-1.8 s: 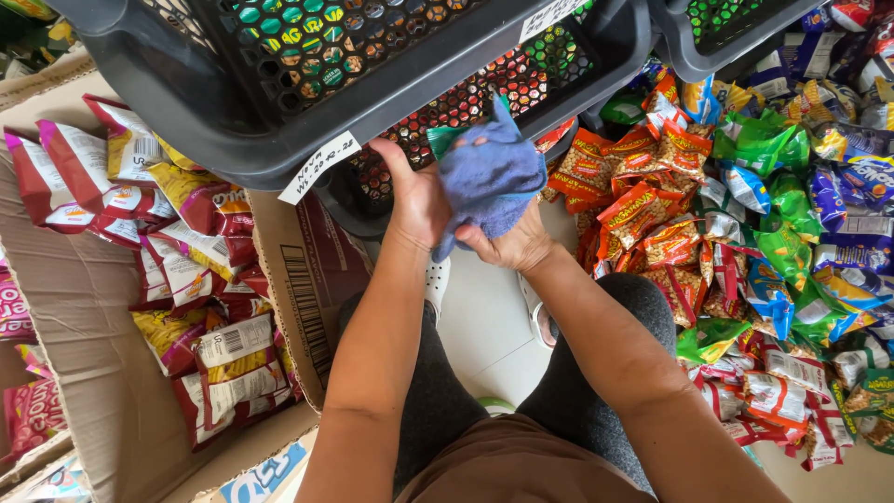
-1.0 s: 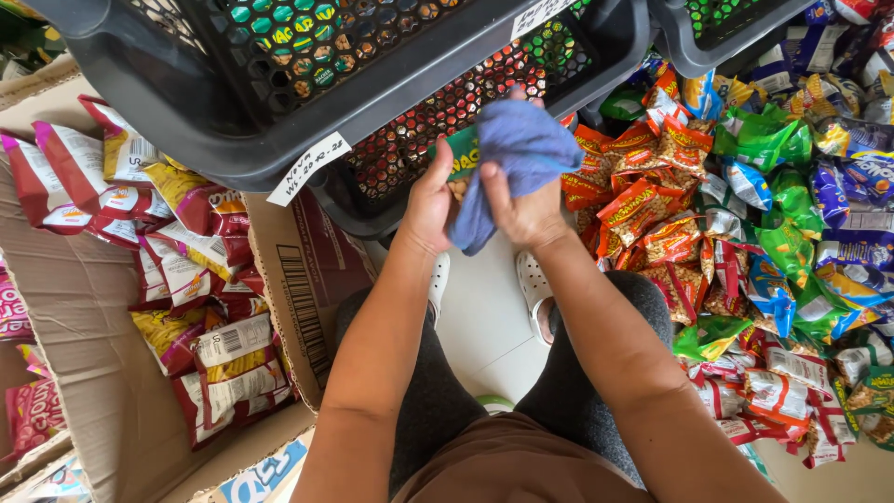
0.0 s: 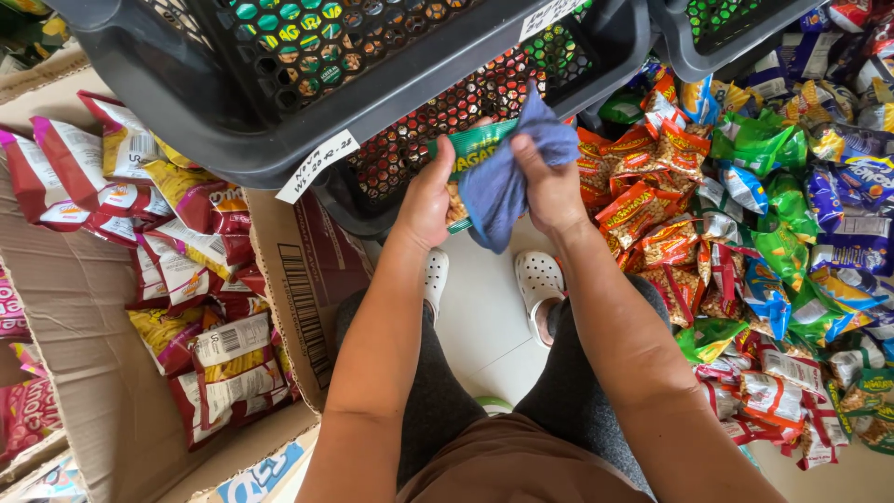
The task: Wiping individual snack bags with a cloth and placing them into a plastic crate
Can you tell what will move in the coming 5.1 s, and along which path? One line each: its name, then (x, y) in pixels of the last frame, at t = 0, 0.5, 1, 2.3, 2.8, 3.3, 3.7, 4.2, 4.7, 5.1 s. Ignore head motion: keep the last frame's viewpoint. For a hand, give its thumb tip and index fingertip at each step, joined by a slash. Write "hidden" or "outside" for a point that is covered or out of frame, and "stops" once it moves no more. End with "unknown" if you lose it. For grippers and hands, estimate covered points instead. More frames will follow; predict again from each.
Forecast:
blue cloth: (514, 170) (561, 154) (610, 122) (528, 150) (570, 141) (583, 158) (528, 149) (561, 135) (579, 153) (564, 151)
green Nagaraya snack bag: (472, 168) (508, 149) (487, 140) (493, 197) (514, 180) (509, 173) (485, 185) (509, 180) stops
left hand: (442, 125)/(496, 135) (517, 193)/(486, 131) (454, 145)/(466, 128) (499, 194)/(486, 161) (520, 183)/(518, 149) (505, 173)/(499, 139) (516, 209)/(509, 197) (524, 203)/(523, 181) (502, 200)/(511, 165) (521, 210)/(523, 193)
right hand: (512, 132)/(513, 136) (569, 112)/(553, 124) (678, 101)/(641, 63) (479, 149)/(513, 156) (570, 88)/(572, 102) (669, 105)/(616, 122) (479, 152)/(491, 158) (565, 116)/(531, 129) (651, 111)/(588, 106) (535, 138)/(527, 154)

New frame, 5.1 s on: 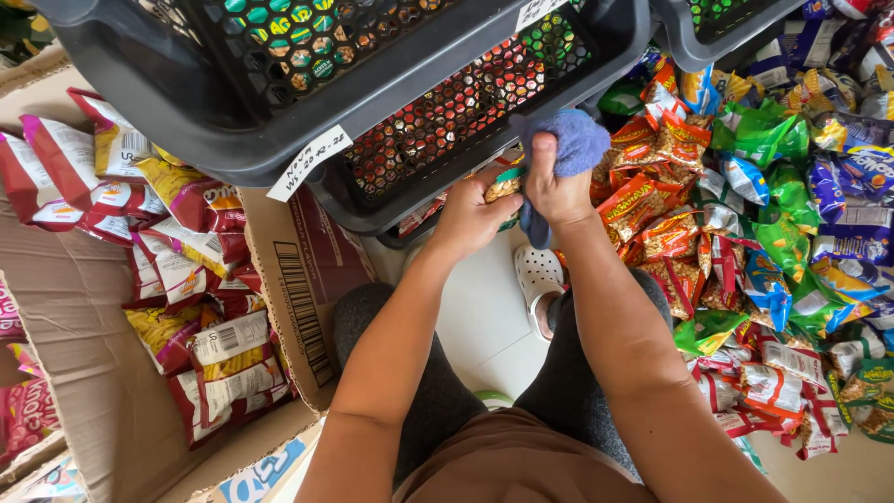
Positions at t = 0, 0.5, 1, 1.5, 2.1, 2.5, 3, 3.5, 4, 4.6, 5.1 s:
blue cloth: (566, 147) (523, 153) (562, 143) (612, 125) (514, 132) (638, 105) (495, 137) (461, 163) (529, 121) (538, 128) (530, 118)
green Nagaraya snack bag: (507, 182) (500, 176) (491, 170) (474, 161) (479, 188) (475, 166) (482, 190) (488, 184) (495, 177) (487, 186) (479, 183)
left hand: (521, 206)/(523, 189) (486, 155)/(476, 125) (451, 137)/(437, 110) (482, 155)/(460, 114) (438, 151)/(496, 144) (426, 144)/(463, 128) (443, 148)/(490, 140) (451, 145)/(482, 145) (458, 153)/(494, 142) (492, 173)/(496, 153) (478, 171)/(483, 151)
right hand: (536, 133)/(528, 149) (515, 139)/(485, 139) (514, 146)/(513, 123) (550, 82)/(577, 89) (495, 132)/(466, 135) (575, 108)/(590, 96) (503, 136)/(568, 86) (446, 216)/(443, 166) (537, 121)/(530, 128) (512, 127)/(519, 134) (494, 144)/(510, 133)

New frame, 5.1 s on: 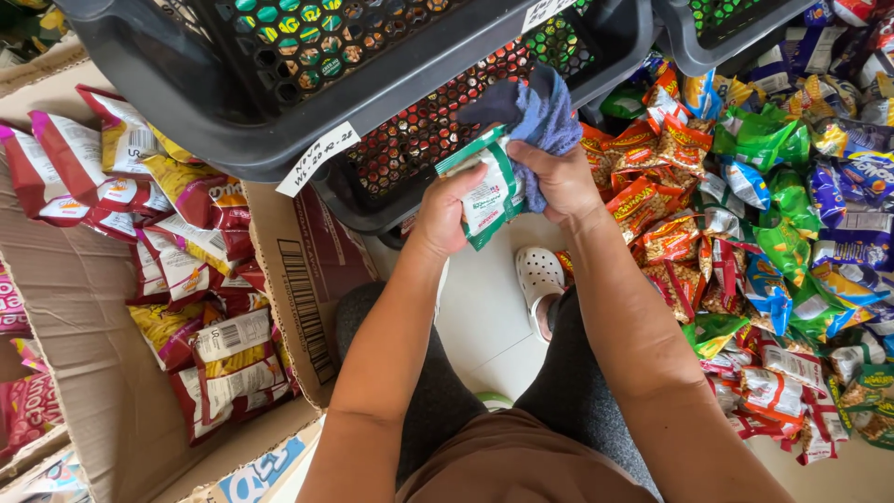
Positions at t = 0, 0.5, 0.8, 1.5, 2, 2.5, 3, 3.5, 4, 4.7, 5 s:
blue cloth: (536, 120) (582, 106) (476, 184) (498, 151) (560, 128) (528, 166) (558, 157) (571, 111) (496, 143) (498, 144) (557, 116)
green Nagaraya snack bag: (485, 184) (487, 171) (487, 235) (479, 219) (477, 163) (481, 158) (494, 166) (486, 170) (470, 190) (480, 204) (508, 181)
left hand: (484, 172)/(489, 153) (476, 178)/(485, 160) (506, 224)/(505, 207) (462, 156)/(490, 137) (449, 144)/(478, 140) (445, 160)/(469, 134) (446, 160)/(482, 142) (455, 152)/(489, 137) (439, 152)/(480, 137) (450, 152)/(488, 146) (467, 154)/(519, 154)
right hand: (500, 146)/(516, 135) (604, 100)/(589, 83) (471, 193)/(462, 156) (477, 173)/(504, 136) (519, 145)/(517, 154) (519, 150)/(489, 159) (572, 124)/(528, 127) (513, 127)/(525, 108) (477, 173)/(495, 121) (477, 176)/(500, 121) (567, 112)/(545, 114)

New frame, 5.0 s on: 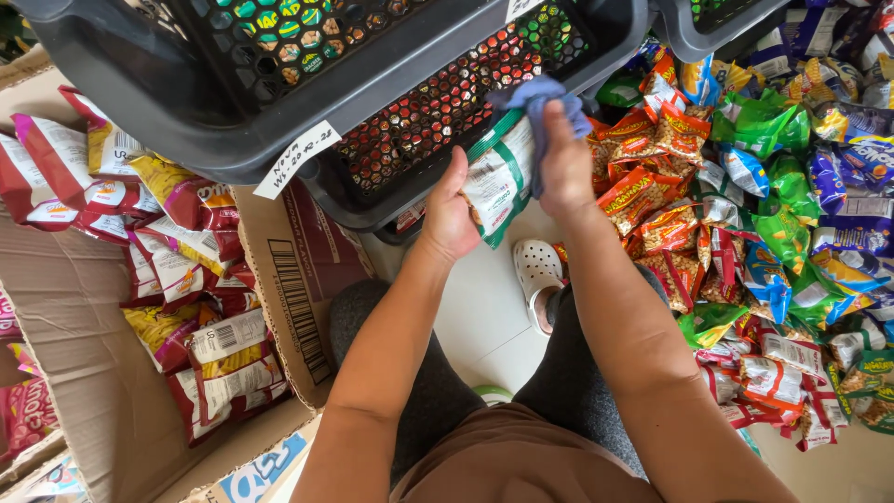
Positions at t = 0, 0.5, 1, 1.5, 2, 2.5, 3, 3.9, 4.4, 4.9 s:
blue cloth: (545, 109) (519, 129) (547, 129) (513, 115) (530, 120) (535, 134) (528, 131) (480, 164) (511, 139) (564, 120)
green Nagaraya snack bag: (497, 176) (483, 193) (486, 143) (484, 188) (485, 170) (480, 150) (471, 173) (471, 228) (488, 194) (511, 195)
left hand: (455, 150)/(508, 148) (493, 184)/(493, 159) (499, 166)/(484, 125) (499, 184)/(490, 159) (484, 174)/(482, 151) (495, 143)/(490, 128) (478, 156)/(486, 156) (502, 219)/(504, 188) (495, 225)/(506, 219) (499, 220)/(507, 209)
right hand: (555, 105)/(533, 107) (486, 139)/(503, 134) (531, 122)/(539, 124) (482, 156)/(489, 136) (505, 120)/(513, 106) (516, 141)/(522, 133) (472, 142)/(489, 153) (435, 198)/(453, 160) (491, 125)/(484, 146) (553, 85)/(532, 110)

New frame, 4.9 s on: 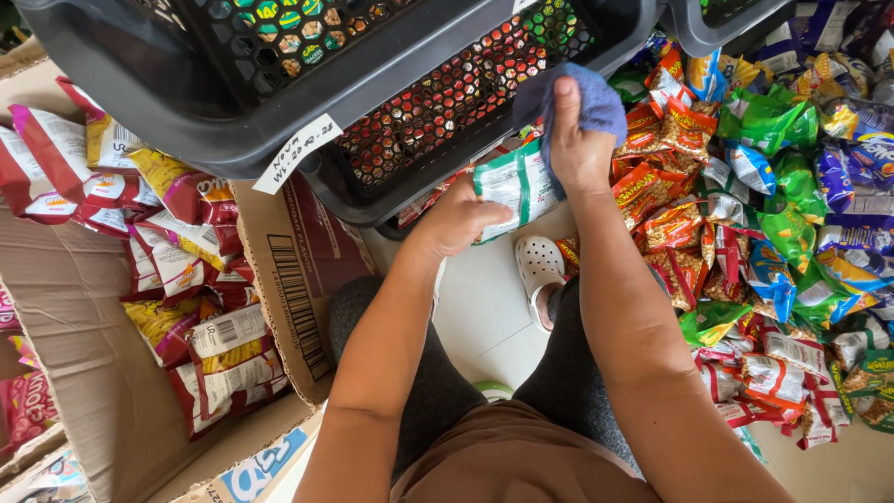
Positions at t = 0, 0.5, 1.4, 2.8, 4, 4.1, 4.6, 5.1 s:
blue cloth: (573, 112) (516, 118) (486, 153) (599, 116) (533, 144) (531, 144) (540, 135) (468, 173)
green Nagaraya snack bag: (517, 189) (500, 175) (437, 134) (483, 141) (481, 166) (471, 163) (471, 153) (435, 114)
left hand: (504, 214)/(513, 203) (508, 142)/(444, 99) (418, 123)/(469, 121) (477, 160)/(477, 147) (440, 131)/(489, 136) (429, 125)/(477, 132) (465, 140)/(480, 130) (407, 122)/(448, 134)
right hand: (562, 75)/(540, 101) (549, 126)/(532, 137) (447, 187)/(450, 154) (646, 76)/(609, 80) (537, 97)/(499, 103) (508, 138)/(500, 114) (549, 96)/(522, 104) (441, 216)/(430, 204)

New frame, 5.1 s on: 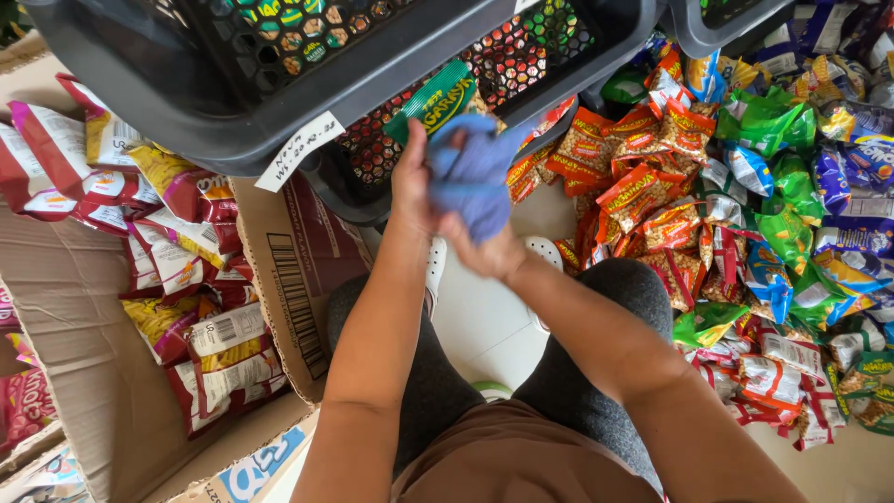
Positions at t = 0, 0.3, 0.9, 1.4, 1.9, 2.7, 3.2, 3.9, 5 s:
blue cloth: (472, 173) (483, 164) (476, 182) (502, 152) (533, 163) (499, 147) (486, 154) (551, 144) (505, 153)
green Nagaraya snack bag: (440, 115) (436, 117) (446, 115) (445, 122) (492, 116) (460, 180) (464, 161) (472, 127) (479, 109)
left hand: (412, 122)/(452, 135) (393, 110)/(454, 111) (378, 98)/(438, 103) (412, 116)/(463, 107) (372, 122)/(465, 101) (465, 222)/(481, 139) (395, 130)/(480, 134) (438, 163)/(433, 81) (446, 133)/(477, 119)
right hand: (444, 216)/(433, 203) (452, 207)/(439, 179) (446, 226)/(435, 161) (450, 181)/(473, 120) (542, 101)/(530, 114) (472, 171)/(464, 148) (461, 194)/(450, 142) (579, 125)/(563, 112) (470, 195)/(472, 149)

